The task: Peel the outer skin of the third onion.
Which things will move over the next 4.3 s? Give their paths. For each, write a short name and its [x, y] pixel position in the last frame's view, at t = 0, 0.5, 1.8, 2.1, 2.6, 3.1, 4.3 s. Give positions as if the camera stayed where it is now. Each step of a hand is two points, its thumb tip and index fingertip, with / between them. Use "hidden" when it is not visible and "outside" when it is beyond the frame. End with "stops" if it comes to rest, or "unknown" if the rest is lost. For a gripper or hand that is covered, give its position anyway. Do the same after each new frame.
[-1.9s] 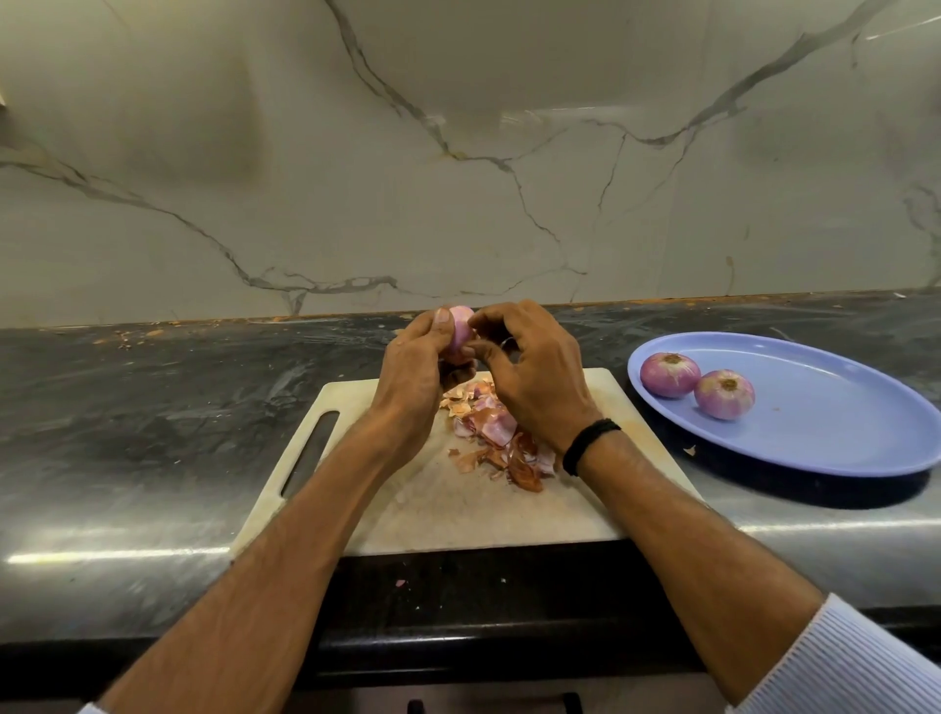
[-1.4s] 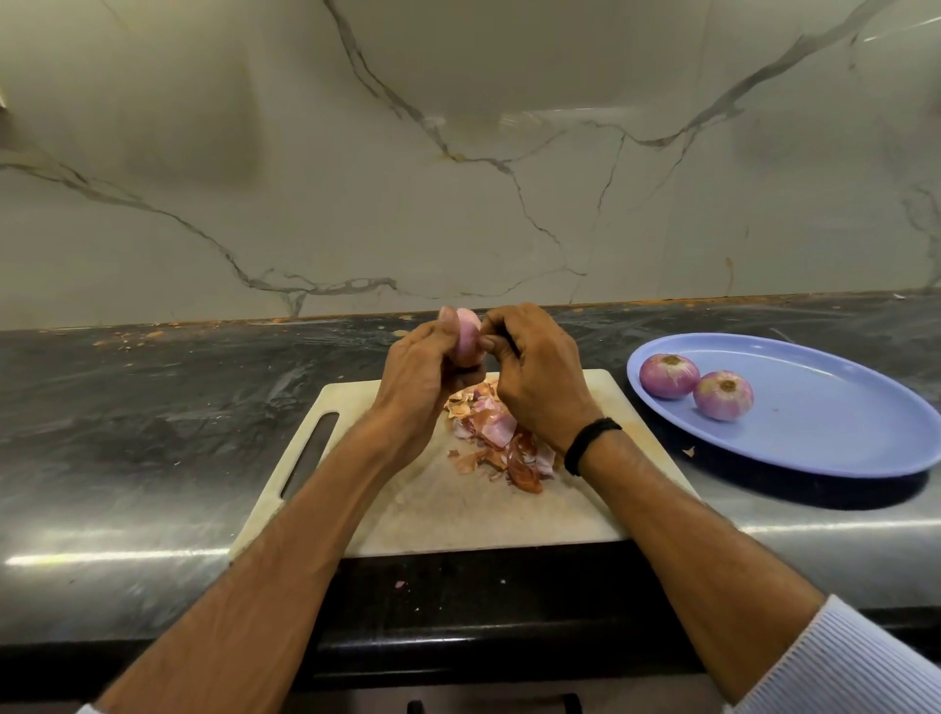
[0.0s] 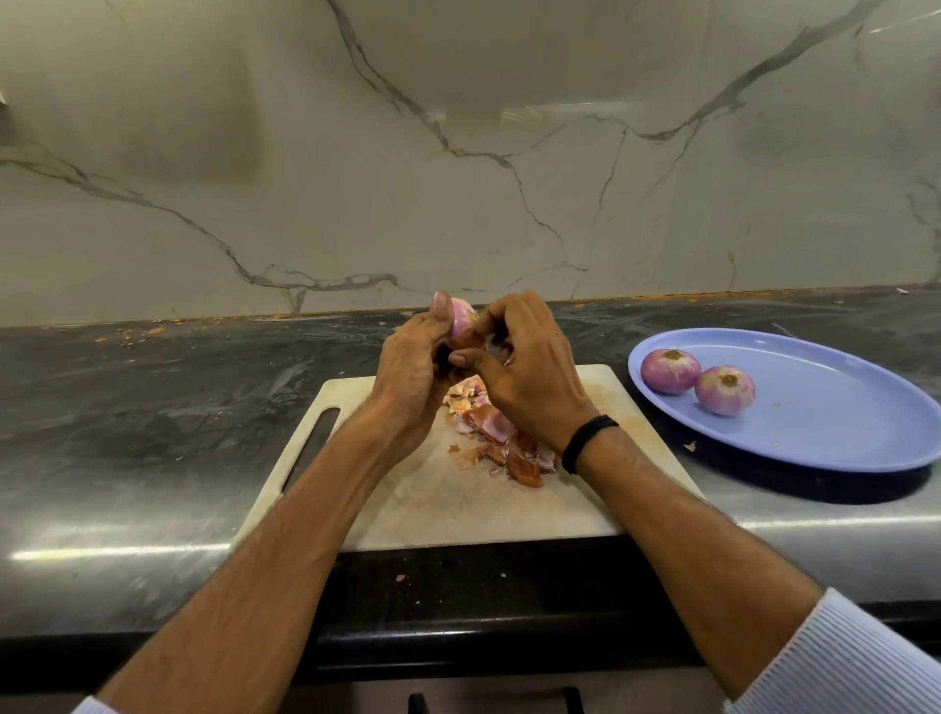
left hand: [438, 294]/[471, 325] [450, 295]/[477, 324] [453, 299]/[471, 327] [422, 289]/[448, 317] [421, 295]/[460, 322] [428, 297]/[460, 320] [446, 293]/[483, 320]
right hand: [457, 352]/[484, 333] [466, 346]/[481, 318] [495, 325]/[492, 333] [499, 323]/[500, 329] [461, 333]/[472, 291] [470, 332]/[485, 317] [463, 332]/[478, 301]

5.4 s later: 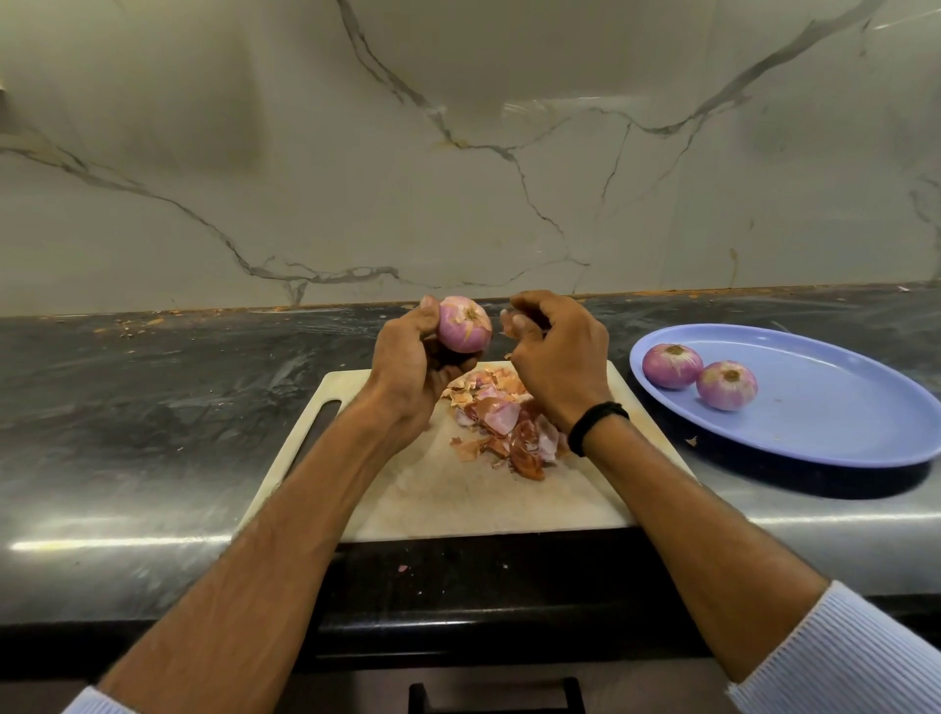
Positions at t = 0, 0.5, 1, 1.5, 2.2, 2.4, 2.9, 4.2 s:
left hand: [431, 305]/[460, 315] [428, 310]/[460, 310] [444, 318]/[473, 311] [426, 305]/[456, 305] [447, 320]/[469, 305] [448, 319]/[471, 305] [440, 309]/[465, 299] [434, 313]/[458, 299]
right hand: [521, 317]/[515, 302] [477, 321]/[484, 311] [492, 322]/[492, 332] [496, 316]/[497, 310] [499, 324]/[497, 317] [501, 325]/[496, 319] [510, 331]/[507, 333] [511, 317]/[502, 309]

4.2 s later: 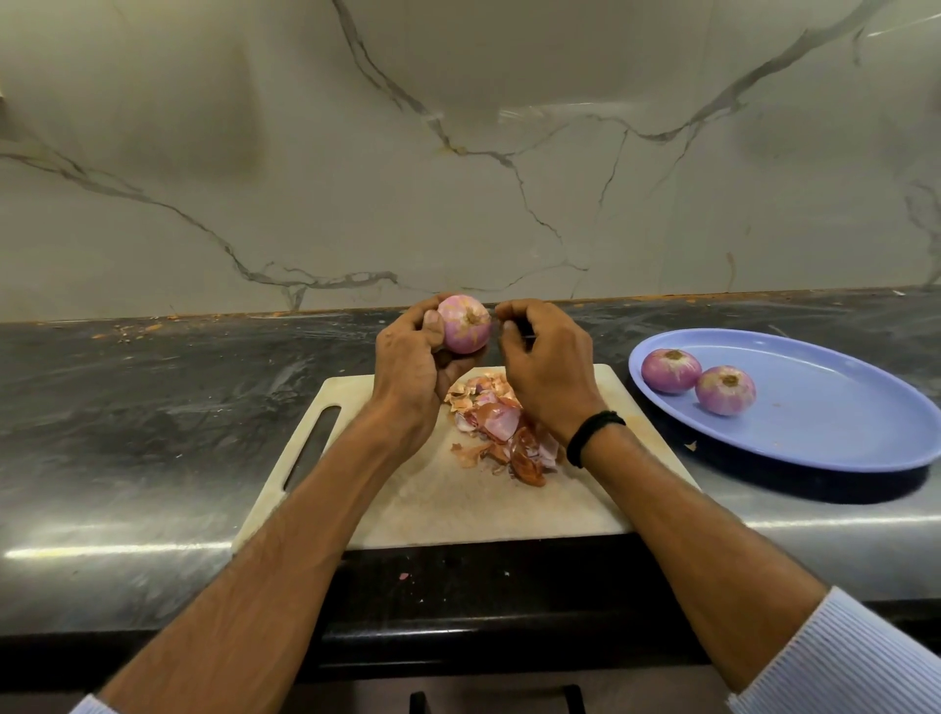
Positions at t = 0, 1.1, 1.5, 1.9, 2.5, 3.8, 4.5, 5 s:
red onion: [463, 324] [468, 322] [478, 324] [458, 315] [462, 316] [476, 325] [490, 330] [475, 326]
left hand: [434, 319]/[458, 305] [456, 313]/[467, 294] [478, 317]/[483, 296] [441, 309]/[457, 290] [442, 310]/[456, 294] [468, 316]/[472, 294] [472, 321]/[480, 306] [459, 315]/[467, 300]
right hand: [511, 323]/[502, 315] [491, 317]/[492, 303] [511, 322]/[502, 314] [518, 325]/[512, 316] [492, 328]/[485, 307] [498, 318]/[501, 316] [528, 331]/[518, 328] [509, 324]/[499, 313]

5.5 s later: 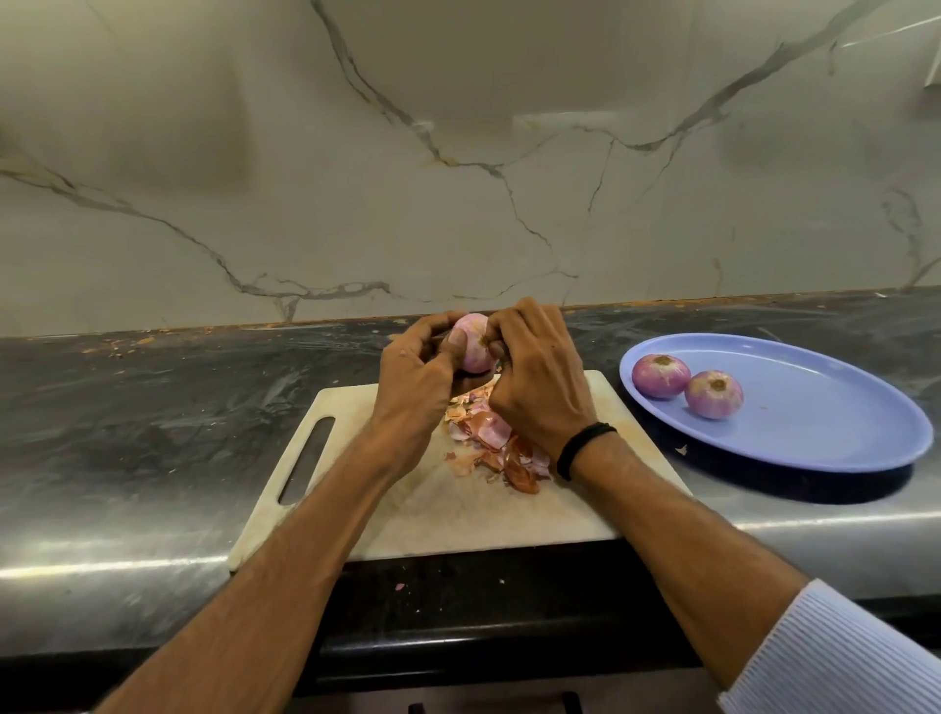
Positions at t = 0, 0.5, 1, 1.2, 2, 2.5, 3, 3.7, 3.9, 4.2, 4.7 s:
red onion: [473, 343] [463, 337] [469, 339] [469, 342] [461, 338] [451, 331] [460, 333] [459, 335] [461, 337] [458, 333] [461, 339]
left hand: [459, 332]/[470, 316] [439, 329]/[458, 310] [445, 335]/[467, 313] [447, 337]/[470, 317] [447, 327]/[458, 310] [428, 324]/[444, 305] [450, 331]/[435, 301] [453, 345]/[460, 306] [458, 344]/[462, 309] [460, 340]/[455, 302] [464, 344]/[467, 308]
right hand: [502, 349]/[495, 346] [493, 327]/[499, 314] [522, 333]/[501, 319] [479, 328]/[485, 320] [480, 323]/[483, 322] [470, 342]/[464, 343] [476, 356]/[484, 312] [462, 362]/[475, 318] [468, 357]/[473, 321] [471, 353]/[482, 329] [478, 353]/[481, 336]

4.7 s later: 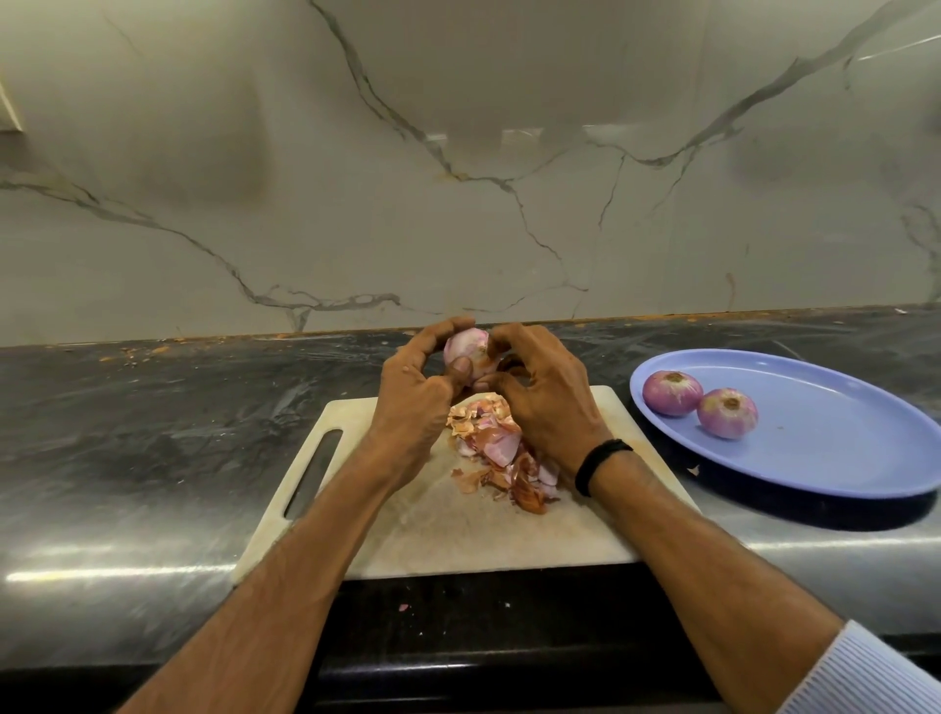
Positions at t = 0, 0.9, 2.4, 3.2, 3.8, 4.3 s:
red onion: [469, 355] [465, 346] [454, 356] [460, 361] [461, 364] [427, 346]
left hand: [472, 360]/[475, 324] [464, 354]/[460, 318] [429, 354]/[457, 325] [431, 345]/[466, 337] [432, 349]/[464, 339] [402, 360]/[432, 325]
right hand: [486, 368]/[489, 351] [485, 362]/[490, 356] [473, 376]/[479, 333] [469, 371]/[491, 379] [498, 357]/[486, 353] [530, 342]/[509, 345]

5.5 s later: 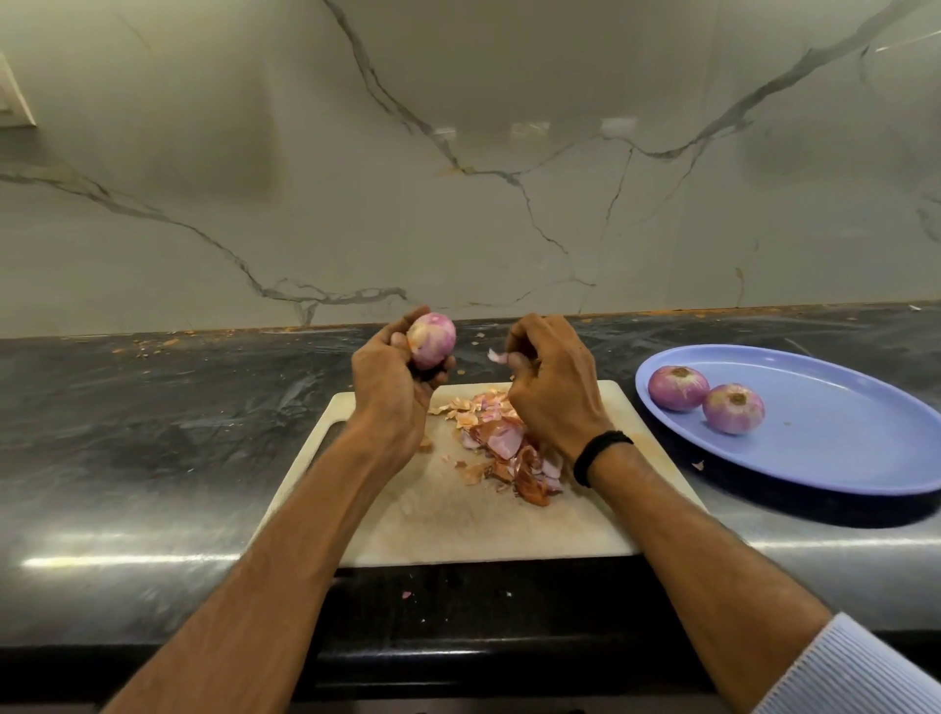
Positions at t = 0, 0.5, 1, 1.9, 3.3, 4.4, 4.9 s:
red onion: [431, 340] [456, 348] [464, 352] [463, 350] [465, 345] [479, 353] [472, 341]
left hand: [402, 349]/[432, 317] [426, 332]/[454, 322] [436, 331]/[460, 325] [440, 326]/[458, 325] [455, 350]/[466, 320] [478, 352]/[483, 326] [472, 341]/[475, 314]
right hand: [528, 361]/[514, 352] [463, 376]/[478, 338] [477, 362]/[487, 344] [497, 349]/[488, 340] [485, 365]/[492, 343] [480, 373]/[483, 329] [477, 367]/[497, 332]

